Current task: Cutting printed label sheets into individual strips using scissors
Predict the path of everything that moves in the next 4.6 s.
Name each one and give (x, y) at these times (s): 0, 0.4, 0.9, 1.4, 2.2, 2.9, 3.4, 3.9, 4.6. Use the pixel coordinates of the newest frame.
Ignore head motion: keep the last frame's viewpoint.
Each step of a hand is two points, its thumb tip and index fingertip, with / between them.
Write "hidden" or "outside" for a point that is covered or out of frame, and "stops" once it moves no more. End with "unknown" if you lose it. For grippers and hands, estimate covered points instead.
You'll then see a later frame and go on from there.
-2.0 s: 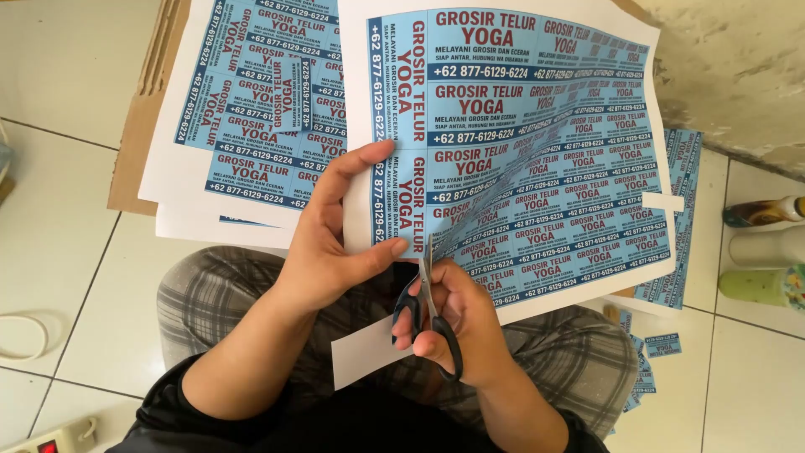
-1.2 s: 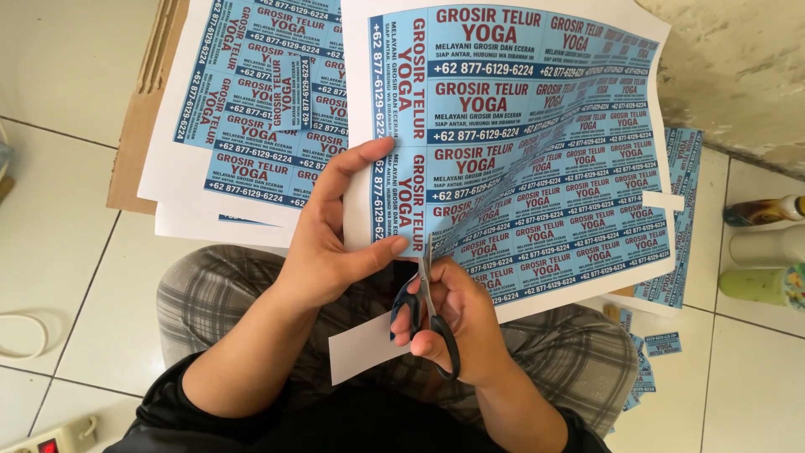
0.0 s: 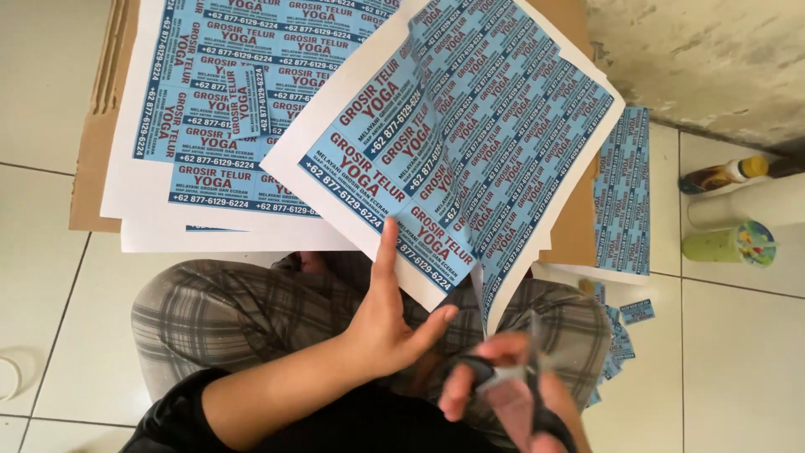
blue printed label sheet with a notched corner: (453, 145) (443, 167) (459, 188) (405, 156) (436, 126) (441, 124) (438, 132) stops
black-handled scissors: (526, 380) (437, 360) (433, 365) (505, 369) (529, 279) (459, 284) (455, 291) (458, 281) (459, 287)
left hand: (449, 311)/(384, 230) (393, 330)/(343, 256) (390, 362)/(343, 293) (379, 328)/(302, 282) (425, 302)/(386, 230) (424, 311)/(378, 238) (420, 313)/(376, 238) (418, 316)/(374, 243) (416, 318)/(374, 248)
right hand: (550, 447)/(474, 353) (424, 376)/(402, 328) (414, 367)/(412, 321) (498, 398)/(466, 339) (526, 285)/(505, 245) (451, 290)/(425, 270) (448, 302)/(422, 284) (445, 283)/(419, 276) (439, 289)/(429, 268)

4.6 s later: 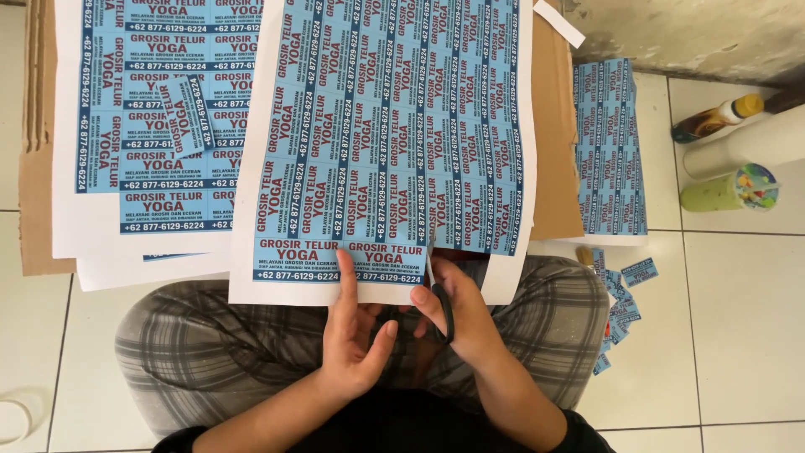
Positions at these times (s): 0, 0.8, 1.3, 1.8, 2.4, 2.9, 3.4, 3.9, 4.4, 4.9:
left hand: (390, 322)/(338, 255) (401, 322)/(351, 256) (399, 322)/(348, 257) (400, 323)/(352, 259) stops
right hand: (410, 291)/(403, 266) (424, 287)/(413, 252) (427, 294)/(411, 251) (425, 293)/(420, 272) (422, 291)/(420, 269) (422, 290)/(419, 278) stops

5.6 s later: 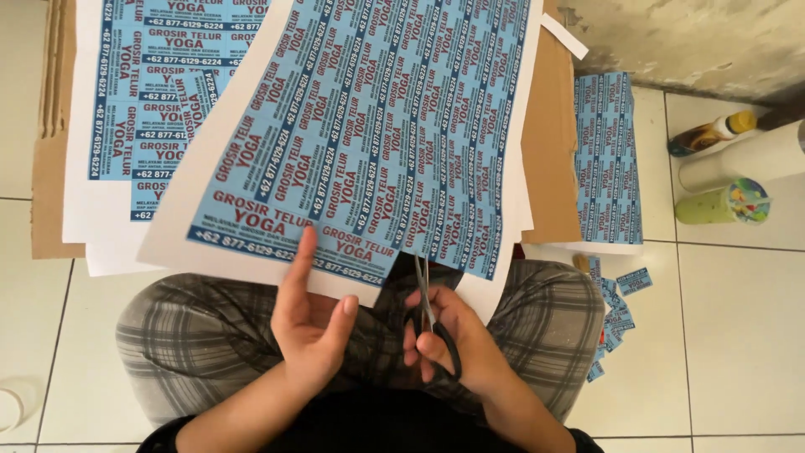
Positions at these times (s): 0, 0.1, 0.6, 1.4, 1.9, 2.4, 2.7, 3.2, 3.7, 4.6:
blue printed label sheet with a notched corner: (377, 132) (361, 133) (356, 94) (336, 96) (379, 135) (394, 130) (399, 140) (401, 139) (390, 143) (397, 150)
black-handled scissors: (426, 315) (419, 348) (452, 271) (402, 260) (473, 212) (356, 282) (352, 275) (352, 271) (347, 274) (340, 268)
left hand: (348, 299)/(303, 242) (332, 272)/(282, 227) (309, 184)/(274, 127) (277, 191)/(224, 130) (272, 196)/(232, 121) (289, 191)/(260, 118) (305, 200)/(281, 126) (304, 195)/(280, 120) (298, 200)/(269, 120) (297, 213)/(273, 157)
right hand: (421, 338)/(411, 305) (415, 389)/(403, 340) (461, 303)/(425, 269) (406, 285)/(382, 260) (447, 234)/(456, 199) (336, 298)/(340, 284) (336, 293)/(335, 278) (334, 294)/(334, 265) (325, 296)/(329, 267) (311, 279)/(330, 258)

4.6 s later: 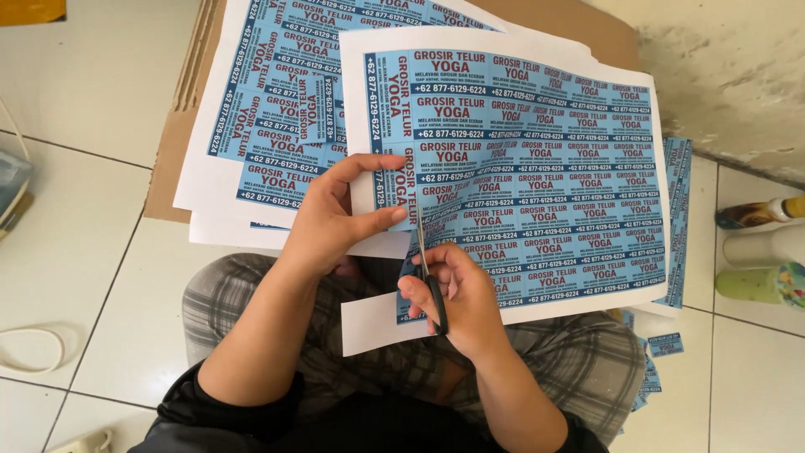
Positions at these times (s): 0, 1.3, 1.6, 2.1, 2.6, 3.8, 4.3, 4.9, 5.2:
blue printed label sheet with a notched corner: (513, 180) (514, 186) (514, 186) (515, 186) (515, 187) (514, 195) stops
right hand: (402, 282)/(415, 265) (404, 293)/(413, 275) (403, 293)/(413, 275) (401, 290)/(413, 273) (403, 290)/(414, 273) (398, 298)/(411, 278) (398, 302)/(410, 279) (394, 295)/(408, 277) (394, 293)/(408, 277)

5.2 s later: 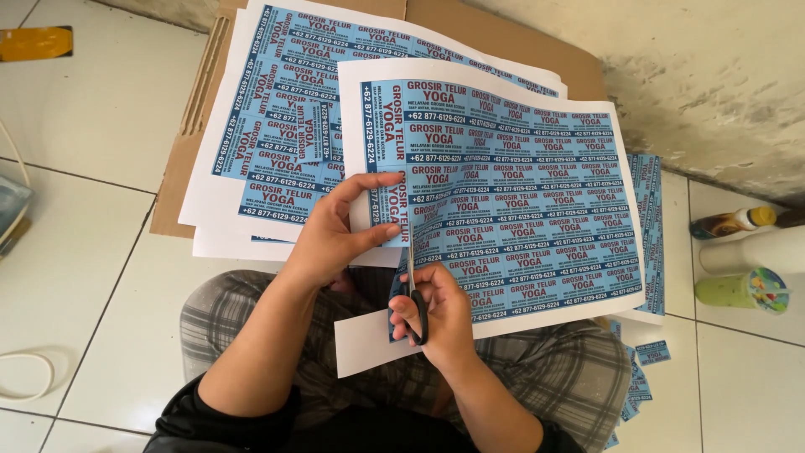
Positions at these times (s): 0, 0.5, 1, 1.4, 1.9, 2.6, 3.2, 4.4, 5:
blue printed label sheet with a notched corner: (497, 206) (495, 207) (488, 205) (487, 207) (489, 206) (488, 207) (488, 207) (517, 237) (509, 229)
black-handled scissors: (413, 289) (412, 291) (406, 297) (405, 300) (404, 302) (404, 302) (404, 303) (421, 305) (413, 306)
left hand: (399, 232)/(393, 179) (394, 229)/(389, 169) (389, 222)/(391, 168) (390, 224)/(392, 171) (394, 229)/(394, 175) (395, 230)/(394, 176) (391, 233)/(391, 177) (421, 202)/(422, 140) (411, 201)/(408, 142)
right hand: (389, 298)/(402, 285) (394, 300)/(400, 287) (383, 307)/(396, 295) (394, 315)/(394, 294) (385, 314)/(396, 294) (386, 313)/(395, 297) (384, 319)/(394, 294) (408, 314)/(409, 299) (404, 319)/(402, 299)

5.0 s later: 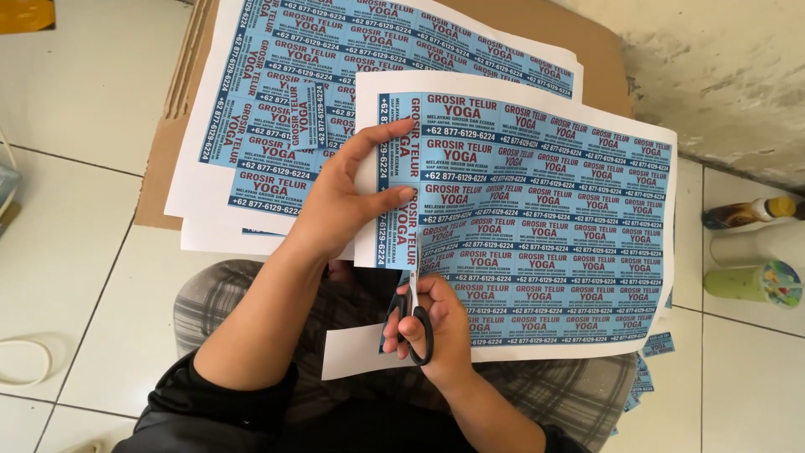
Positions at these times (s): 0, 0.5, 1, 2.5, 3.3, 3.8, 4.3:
left hand: (413, 195)/(409, 129) (412, 194)/(409, 129) (410, 195)/(406, 129) (415, 209)/(414, 141) (417, 216)/(416, 146) (416, 216)/(415, 145) (418, 223)/(417, 149)
right hand: (404, 320)/(403, 296) (400, 318)/(403, 299) (399, 320)/(399, 298) (396, 316)/(403, 295) (398, 315)/(405, 294) (398, 315)/(420, 291) (399, 312)/(428, 295)

